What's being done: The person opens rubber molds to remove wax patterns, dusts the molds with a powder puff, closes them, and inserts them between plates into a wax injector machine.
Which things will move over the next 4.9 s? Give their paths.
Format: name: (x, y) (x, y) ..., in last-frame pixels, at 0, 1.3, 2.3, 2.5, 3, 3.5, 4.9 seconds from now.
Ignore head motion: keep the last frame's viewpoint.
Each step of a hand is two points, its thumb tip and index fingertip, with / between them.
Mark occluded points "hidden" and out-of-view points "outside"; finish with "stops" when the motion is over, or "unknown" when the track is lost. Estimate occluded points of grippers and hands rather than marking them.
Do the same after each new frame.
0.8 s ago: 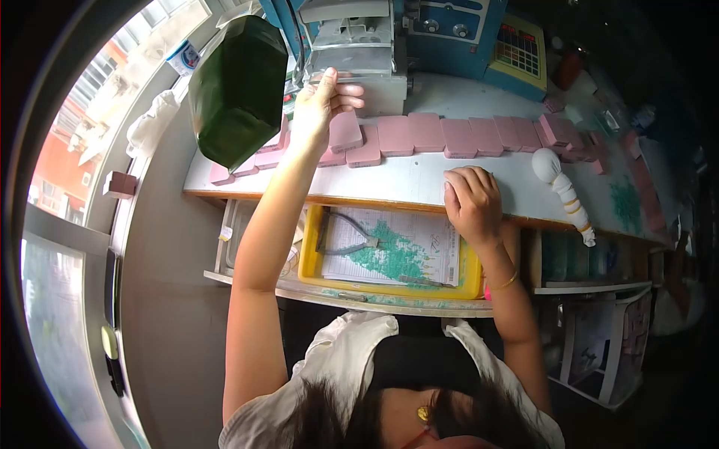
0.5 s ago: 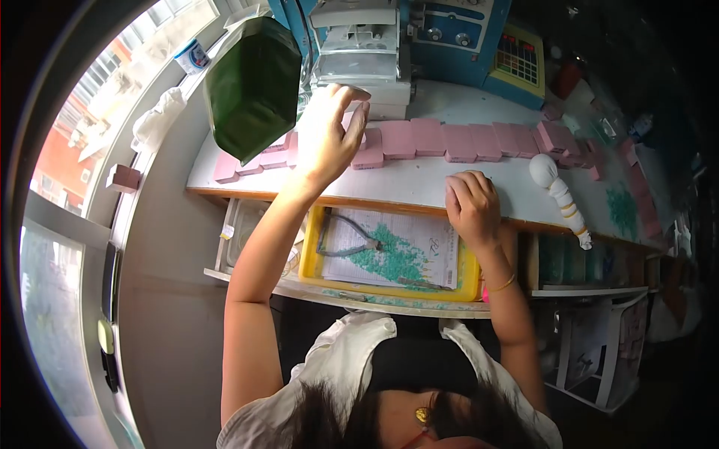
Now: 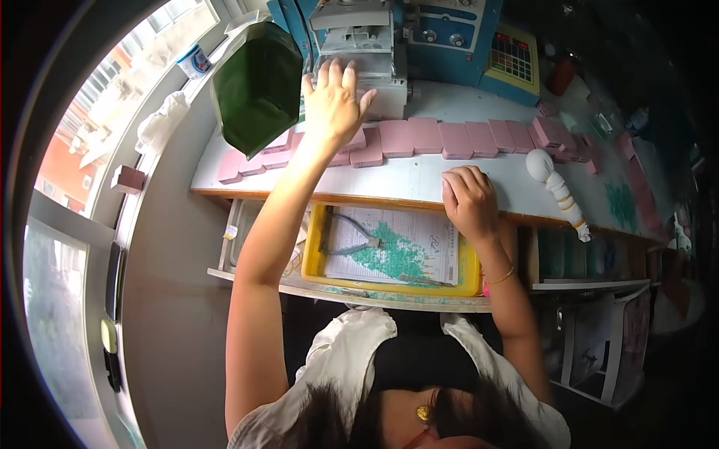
left hand: (373, 89)/(353, 62) (285, 141)/(271, 125) (284, 152)/(279, 136) (284, 151)/(280, 134) (286, 158)/(285, 135) (360, 170)/(346, 133) (380, 161)/(371, 126)
right hand: (449, 182)/(451, 179) (453, 188)/(451, 183) (453, 186)/(456, 188) (452, 185)/(455, 187) (454, 186)/(457, 190) (454, 193)/(458, 194) (591, 160)/(600, 144)

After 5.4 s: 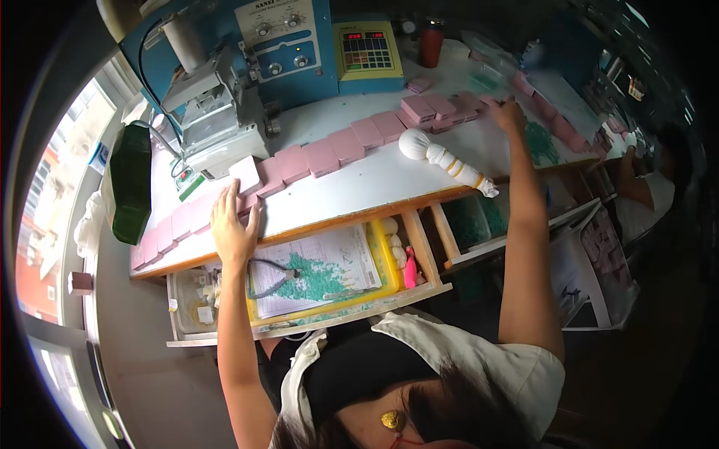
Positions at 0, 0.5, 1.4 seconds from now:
pink rubber mold: (493, 106) (339, 201) (320, 199)
left hand: (256, 205)/(237, 180) (336, 218)/(329, 182) (319, 239)/(330, 212)
right hand: (491, 99)/(504, 101) (341, 184)/(340, 163) (333, 193)/(339, 189)

